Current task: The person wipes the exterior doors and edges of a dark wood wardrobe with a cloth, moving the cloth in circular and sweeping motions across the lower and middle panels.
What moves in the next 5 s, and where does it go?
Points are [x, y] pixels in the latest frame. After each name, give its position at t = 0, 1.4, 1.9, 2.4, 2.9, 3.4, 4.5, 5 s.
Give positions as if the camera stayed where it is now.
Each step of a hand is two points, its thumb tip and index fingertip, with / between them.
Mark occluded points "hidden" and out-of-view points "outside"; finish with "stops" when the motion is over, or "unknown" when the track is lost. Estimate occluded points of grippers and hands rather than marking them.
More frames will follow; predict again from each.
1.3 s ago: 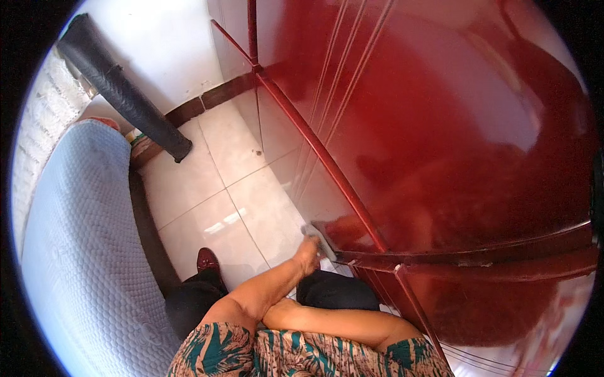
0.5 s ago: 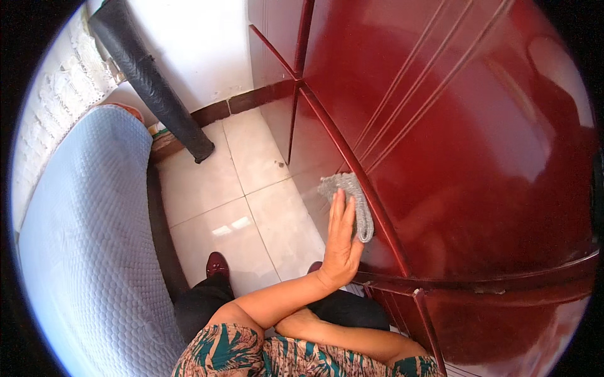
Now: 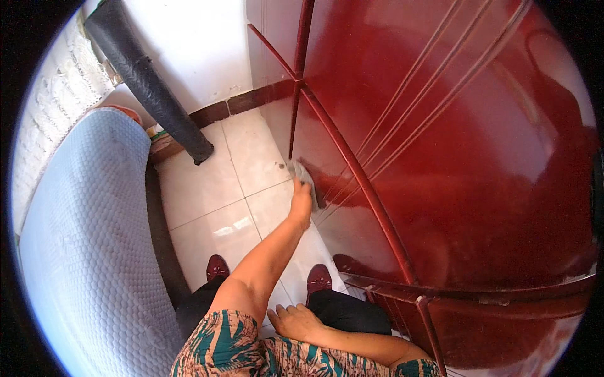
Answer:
gray cleaning cloth: [304, 180] [332, 252] [319, 224] [327, 244] [329, 235] [306, 121] [312, 70] [549, 178]
left hand: [306, 186]/[305, 173] [332, 248]/[332, 244] [314, 218]/[320, 216] [318, 236]/[322, 237] [324, 229]/[323, 229] [317, 145]/[316, 139] [322, 76]/[309, 70] [506, 285]/[554, 224]
right hand: [278, 322]/[273, 312] [287, 328]/[287, 324] [285, 320]/[285, 316] [283, 325]/[287, 324] [277, 327]/[276, 323] [276, 316]/[278, 303] [269, 312]/[270, 302] [274, 305]/[276, 295]

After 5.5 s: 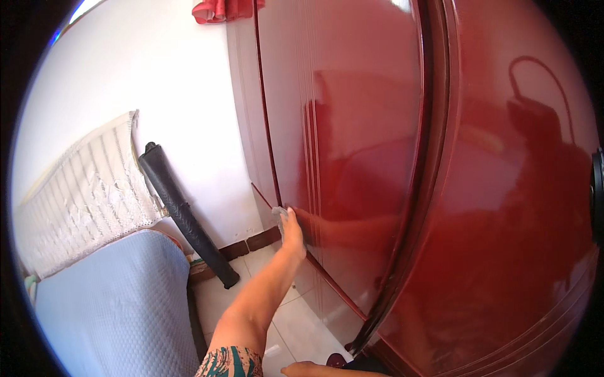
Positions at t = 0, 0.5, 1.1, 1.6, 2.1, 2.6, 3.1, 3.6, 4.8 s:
gray cleaning cloth: [281, 217] [358, 125] [266, 106] [327, 232] [297, 193] [305, 227] [279, 264] [349, 316] [309, 276]
left hand: [287, 207]/[287, 210] [400, 198]/[374, 133] [284, 109]/[270, 101] [364, 269]/[332, 233] [324, 218]/[303, 191] [316, 245]/[304, 226] [284, 270]/[288, 265] [361, 341]/[355, 316] [326, 285]/[309, 274]
right hand: outside/[289, 376] outside/[289, 375] outside outside outside outside outside outside outside

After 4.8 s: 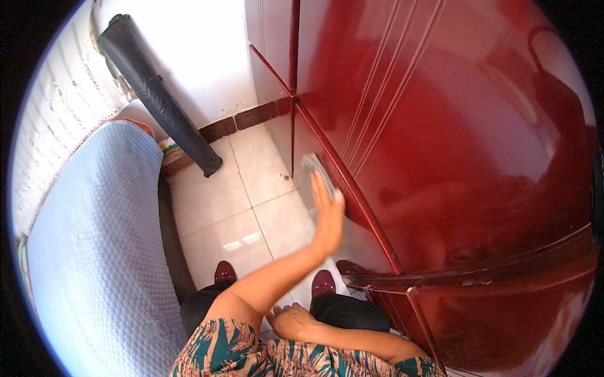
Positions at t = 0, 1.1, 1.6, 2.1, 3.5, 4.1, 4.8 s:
gray cleaning cloth: [317, 176] [303, 174] [338, 255] [294, 147] [323, 242] [348, 248] [333, 218]
left hand: [340, 194]/[317, 173] [304, 173]/[317, 173] [331, 233]/[347, 240] [295, 147]/[298, 149] [316, 228]/[335, 236] [355, 244]/[344, 242] [336, 235]/[331, 210]

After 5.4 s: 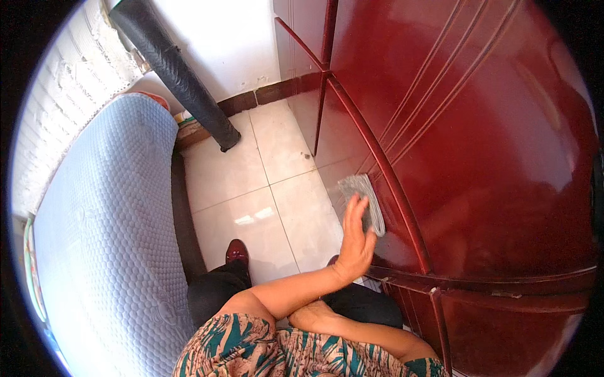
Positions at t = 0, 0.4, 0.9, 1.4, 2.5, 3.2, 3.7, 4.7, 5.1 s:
gray cleaning cloth: [363, 199] [331, 169] [350, 162] [318, 135] [354, 179] [319, 219] [346, 223] [369, 185] [359, 231]
left hand: [371, 230]/[366, 199] [339, 181]/[333, 165] [360, 189]/[349, 159] [325, 138]/[322, 127] [357, 189]/[351, 180] [313, 219]/[310, 207] [328, 252]/[321, 232] [334, 278]/[333, 261] [327, 313]/[329, 294]
right hand: [289, 313]/[283, 305] [291, 312]/[289, 305] [293, 313]/[291, 305] [292, 308]/[291, 299] [292, 312]/[292, 309] [279, 285]/[278, 260] [359, 230]/[362, 215] [360, 209]/[360, 188] [357, 251]/[358, 237]

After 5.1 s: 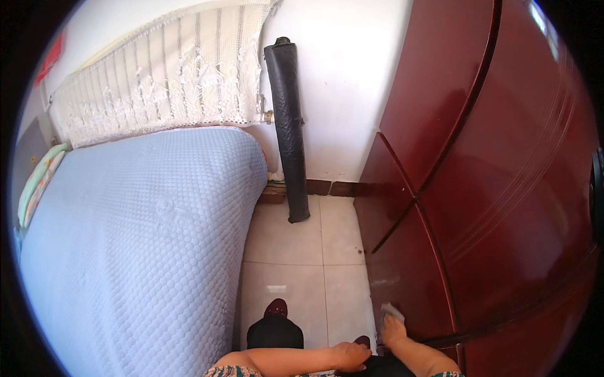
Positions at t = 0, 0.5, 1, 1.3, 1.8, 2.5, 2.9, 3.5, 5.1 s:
gray cleaning cloth: [391, 318] [396, 267] [383, 321] [388, 275] [385, 307] [438, 295] [532, 260] [533, 210] [445, 205]
left hand: [363, 370]/[366, 356] [356, 373]/[364, 359] [357, 365]/[363, 353] [358, 365]/[364, 353] [356, 368]/[362, 355] [365, 354]/[366, 338] [361, 349]/[359, 336] [362, 353]/[361, 338] [365, 359]/[365, 349]
right hand: [385, 333]/[387, 322] [388, 282]/[390, 268] [376, 332]/[379, 323] [379, 287]/[383, 277] [377, 320]/[380, 311] [427, 312]/[432, 292] [519, 288]/[527, 252] [519, 242]/[522, 204] [440, 226]/[436, 203]

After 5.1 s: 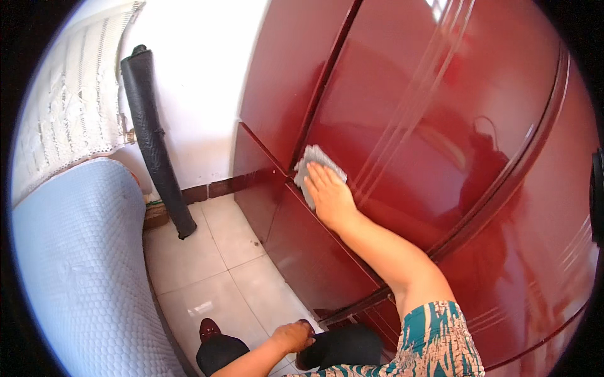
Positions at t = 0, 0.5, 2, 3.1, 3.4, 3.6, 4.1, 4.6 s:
gray cleaning cloth: [319, 173] [477, 123] [439, 297] [433, 279] [524, 187] [568, 201] [444, 297] [471, 249]
left hand: [314, 341]/[308, 333] [308, 338]/[299, 324] [298, 331]/[291, 318] [297, 335]/[287, 321] [288, 329]/[277, 316] [287, 327]/[277, 314] [294, 334]/[285, 321] [292, 338]/[283, 325]
right hand: [321, 194]/[310, 174] [474, 149]/[465, 114] [426, 313]/[433, 291] [420, 304]/[422, 278] [499, 210]/[522, 182] [551, 192]/[576, 184] [436, 313]/[438, 293] [459, 275]/[470, 248]

